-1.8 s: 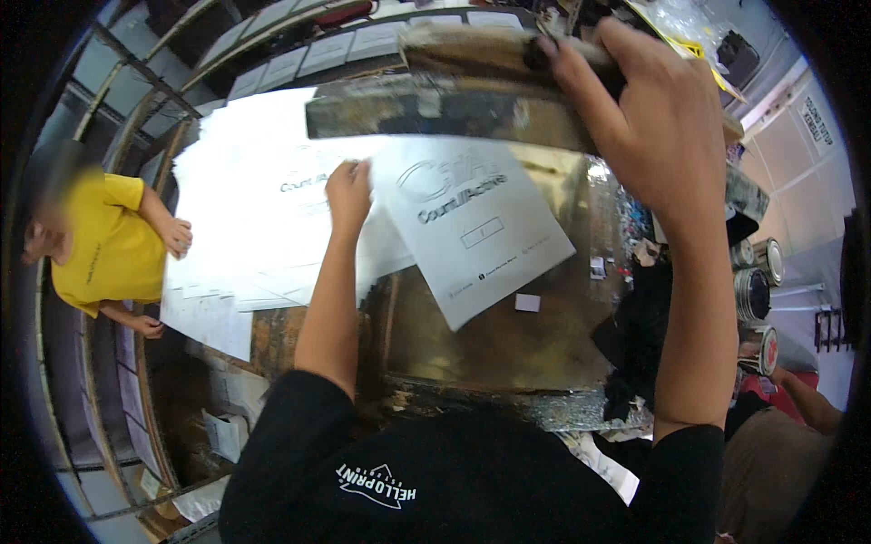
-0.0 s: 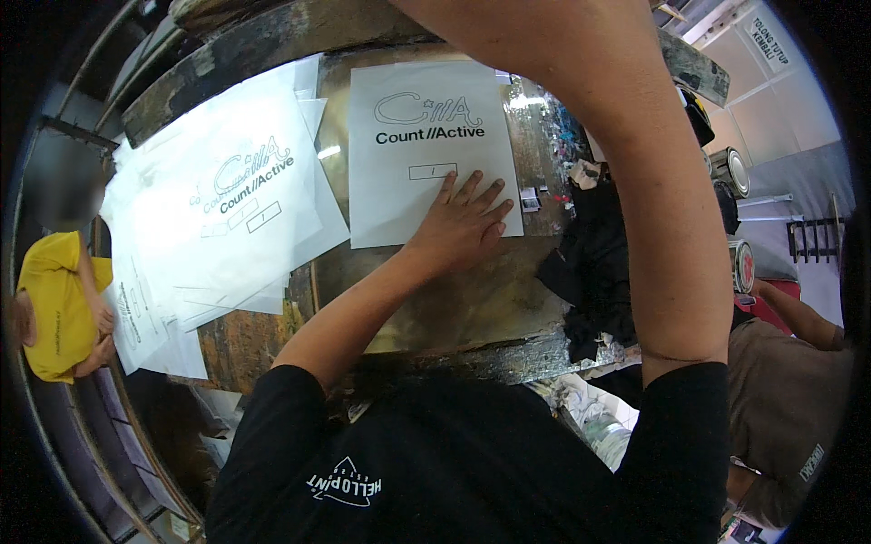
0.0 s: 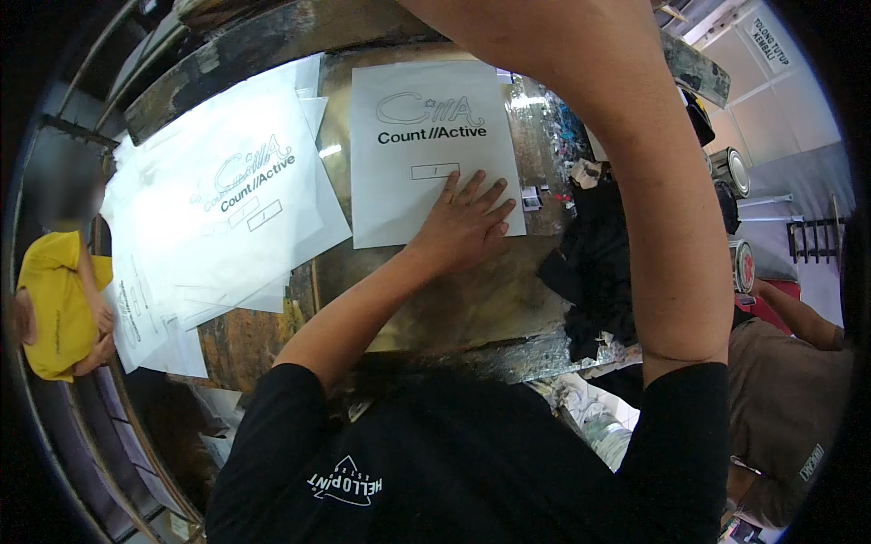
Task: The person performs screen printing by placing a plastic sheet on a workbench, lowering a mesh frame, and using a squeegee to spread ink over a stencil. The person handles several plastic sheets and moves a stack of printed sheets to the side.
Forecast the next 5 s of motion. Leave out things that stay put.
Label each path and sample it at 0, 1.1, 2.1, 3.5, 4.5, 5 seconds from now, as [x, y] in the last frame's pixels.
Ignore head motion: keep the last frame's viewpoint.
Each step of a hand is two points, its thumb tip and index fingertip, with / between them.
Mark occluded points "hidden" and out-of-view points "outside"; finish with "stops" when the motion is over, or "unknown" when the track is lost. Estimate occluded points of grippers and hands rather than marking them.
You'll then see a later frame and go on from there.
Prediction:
wooden screen printing frame: [354, 30] [387, 70] [425, 151] [350, 65] [329, 77] [353, 85]
wooden squeegee: [259, 7] [390, 3] [443, 230] [377, 1] outside [380, 6]
printed white plastic sheet: [435, 154] [432, 162] hidden [422, 164] [203, 265] [156, 332]
printed white plastic sheet: [259, 201] [259, 201] [259, 201] [259, 201] [259, 201] [313, 183]
left hand: [502, 230]/[508, 204] [499, 306]/[489, 222] [367, 299]/[313, 250] [336, 95]/[326, 92] [153, 302]/[151, 307] [387, 204]/[390, 173]
right hand: outside outside/[452, 4] [464, 229]/[451, 217] outside outside outside

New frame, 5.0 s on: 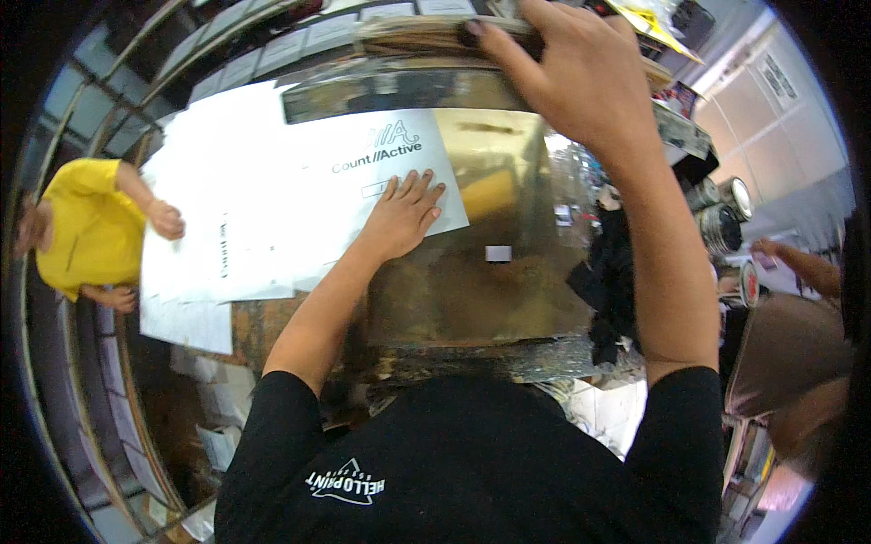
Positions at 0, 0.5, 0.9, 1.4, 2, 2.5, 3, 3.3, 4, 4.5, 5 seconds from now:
wooden screen printing frame: [463, 88] [499, 57] [482, 77] [476, 167] [473, 166] [489, 165] [471, 62] [463, 55] [443, 80] [453, 87] [490, 49]
wooden squeegee: [490, 38] [449, 10] [464, 36] [491, 228] [486, 173] [498, 211] [485, 10] [476, 6] [478, 29] [485, 40] [448, 15]
printed white plastic sheet: [384, 174] [485, 172] [486, 176] hidden hidden hidden [481, 176] [480, 180] [248, 230] [240, 220] [240, 220]
printed white plastic sheet: hidden [311, 180] [311, 180] [311, 180] [311, 180] [311, 180] [311, 180] [311, 180] [311, 180] [321, 176] [473, 162]
left hand: [436, 210]/[440, 184] [531, 229]/[536, 205] [436, 181]/[413, 149] [403, 287]/[359, 234] [405, 290]/[359, 233] [400, 260]/[345, 213] [406, 106]/[395, 108] [416, 98]/[409, 89] [183, 259]/[173, 267] [363, 184]/[356, 168] [520, 209]/[522, 192]
right hand: [471, 13]/[530, 35] outside/[550, 38] [473, 15]/[534, 46] [508, 230]/[499, 212] [502, 182]/[491, 165] [489, 221]/[501, 201] outside/[542, 23] outside/[538, 18] [491, 30]/[541, 27] [477, 23]/[529, 17] outside/[548, 45]

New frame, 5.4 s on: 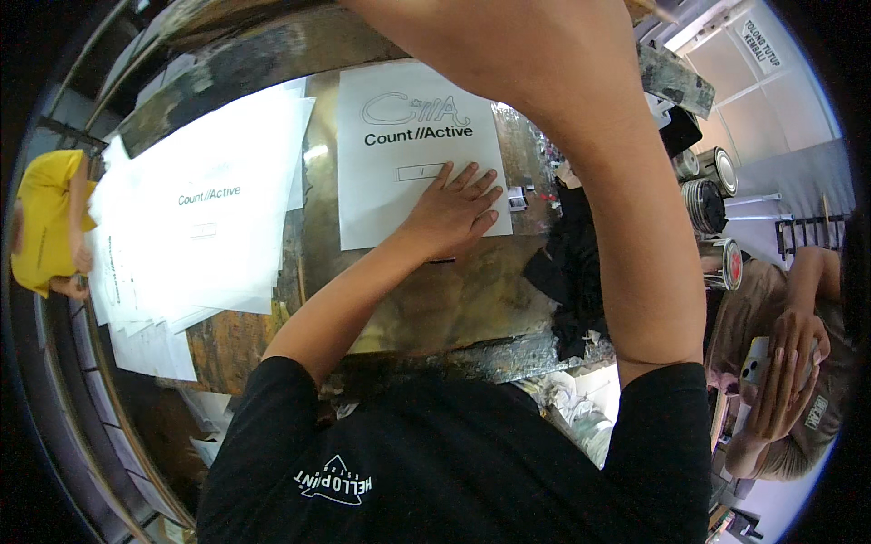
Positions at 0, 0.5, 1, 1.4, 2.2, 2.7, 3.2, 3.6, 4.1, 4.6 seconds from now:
wooden screen printing frame: [340, 38] [402, 139] [384, 146] [359, 119] [411, 155] [411, 151] [393, 135] [326, 51] [324, 38] [310, 81]
wooden squeegee: [252, 14] [418, 150] [414, 145] [352, 51] [426, 229] [421, 170] [415, 149] [396, 108] [371, 55] [346, 5]
printed white plastic sheet: [421, 155] [408, 234] [408, 234] [418, 170] hidden hidden [392, 257] [418, 157] [390, 158] [183, 266]
left hand: [490, 213]/[492, 187] [287, 247]/[241, 191] [371, 266]/[301, 204] [464, 309]/[440, 219] [352, 300]/[297, 256] [349, 294]/[286, 244] [262, 229]/[213, 194] [348, 88]/[334, 75] [316, 85]/[311, 84] [133, 306]/[136, 308]
right hand: outside [418, 173]/[447, 136] [400, 168]/[453, 129] [348, 20]/[456, 29] [447, 226]/[433, 212] [439, 180]/[426, 157] [369, 163]/[435, 114] outside outside outside

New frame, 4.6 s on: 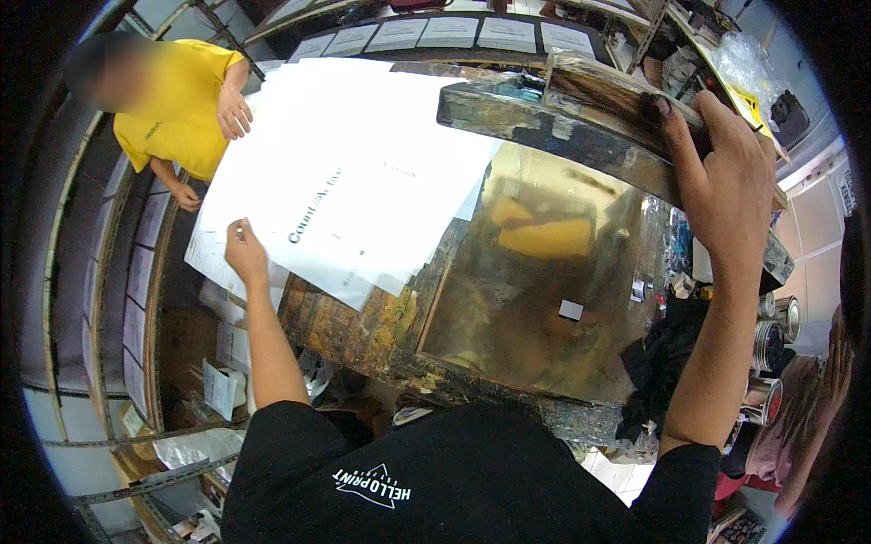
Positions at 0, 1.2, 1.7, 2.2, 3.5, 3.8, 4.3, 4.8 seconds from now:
wooden screen printing frame: [585, 136] [641, 158] [645, 154] [589, 222] [593, 221] [617, 178] [605, 129] [594, 140]
wooden squeegee: [633, 102] [648, 111] [635, 104] [595, 251] [592, 275] [646, 138] [648, 110] [634, 112]
printed white plastic sheet: [331, 211] [400, 215] [400, 215] [400, 215] hidden hidden hidden hidden
printed white plastic sheet: [442, 170] [578, 219] [594, 231] hidden hidden [608, 245] [571, 228] [409, 207]
left hand: [245, 217]/[244, 221] [592, 257]/[600, 233] [613, 274]/[620, 240] [487, 298]/[452, 231] [488, 278]/[443, 217] [474, 147]/[460, 134] [525, 142]/[527, 120] [308, 177]/[309, 182]
right hand: [660, 108]/[701, 120] [654, 90]/[687, 141] [658, 85]/[693, 145] [596, 270]/[610, 235] [576, 282]/[602, 262] [640, 136]/[682, 149] [653, 100]/[693, 115] [654, 122]/[686, 119]

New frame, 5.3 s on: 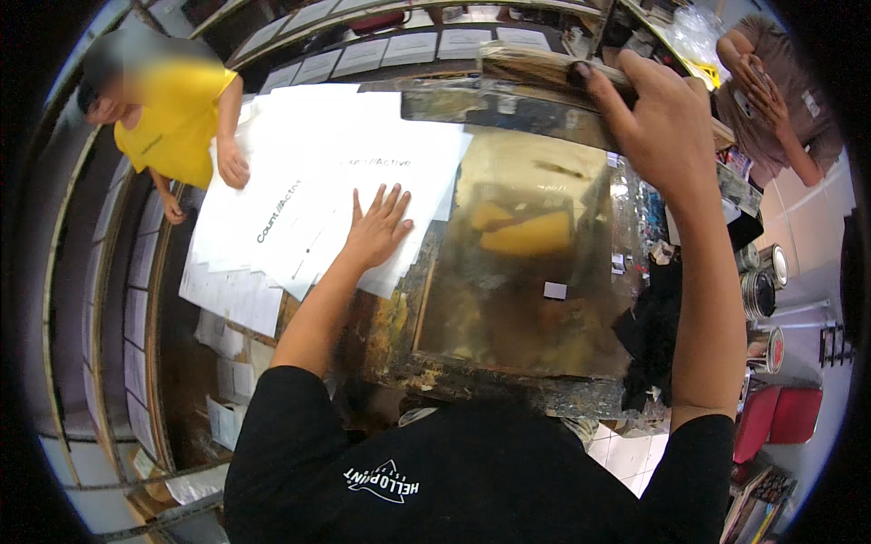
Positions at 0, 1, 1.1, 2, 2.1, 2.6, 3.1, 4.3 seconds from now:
wooden screen printing frame: [544, 112] [579, 109] [576, 106] [542, 203] [539, 201] [535, 196] [548, 189] [529, 104]
wooden squeegee: [578, 75] [534, 63] [529, 62] [547, 272] [547, 264] [558, 209] [568, 242] [582, 66]
printed white plastic sheet: [374, 188] [548, 215] [548, 215] hidden hidden hidden hidden [424, 201]
left hand: [406, 221]/[404, 193] [580, 268]/[588, 251] [581, 267]/[589, 250] [464, 313]/[428, 254] [465, 314]/[430, 255] [470, 305]/[427, 243] [471, 269]/[421, 214] [330, 183]/[331, 191]
right hand: [591, 82]/[624, 77] [591, 55]/[631, 97] [590, 58]/[631, 97] [561, 278]/[555, 262] [562, 272]/[557, 256] [570, 226]/[567, 201] [564, 251]/[586, 234] [619, 67]/[640, 60]

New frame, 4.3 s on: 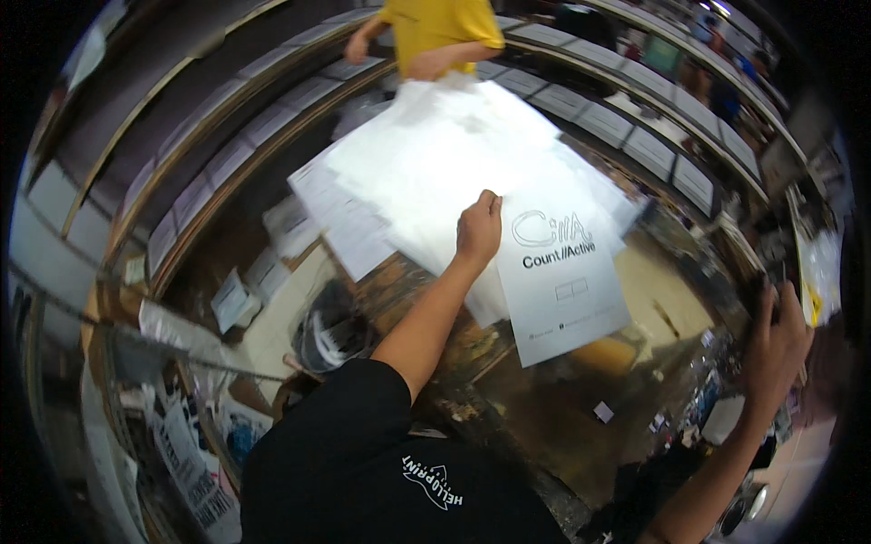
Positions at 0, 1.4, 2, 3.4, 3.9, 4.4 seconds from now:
wooden screen printing frame: [694, 265] [700, 290] [704, 281] [699, 278] [692, 273] [705, 277]
wooden squeegee: [746, 265] [745, 290] [745, 284] [752, 302] [740, 294] [745, 279]
stack of white plastic sheets: [442, 170] [476, 184] [471, 177] [447, 179] [444, 179] [462, 163]
left hand: [499, 199]/[493, 206] [588, 264]/[594, 244] [567, 227]/[566, 202] [575, 173]/[575, 154] [467, 260]/[450, 226] [323, 236]/[293, 237]
right hand: [768, 287]/[782, 286] [764, 307]/[777, 312] [765, 300]/[779, 304] [774, 316]/[779, 330] [759, 310]/[773, 313] [763, 298]/[774, 297]

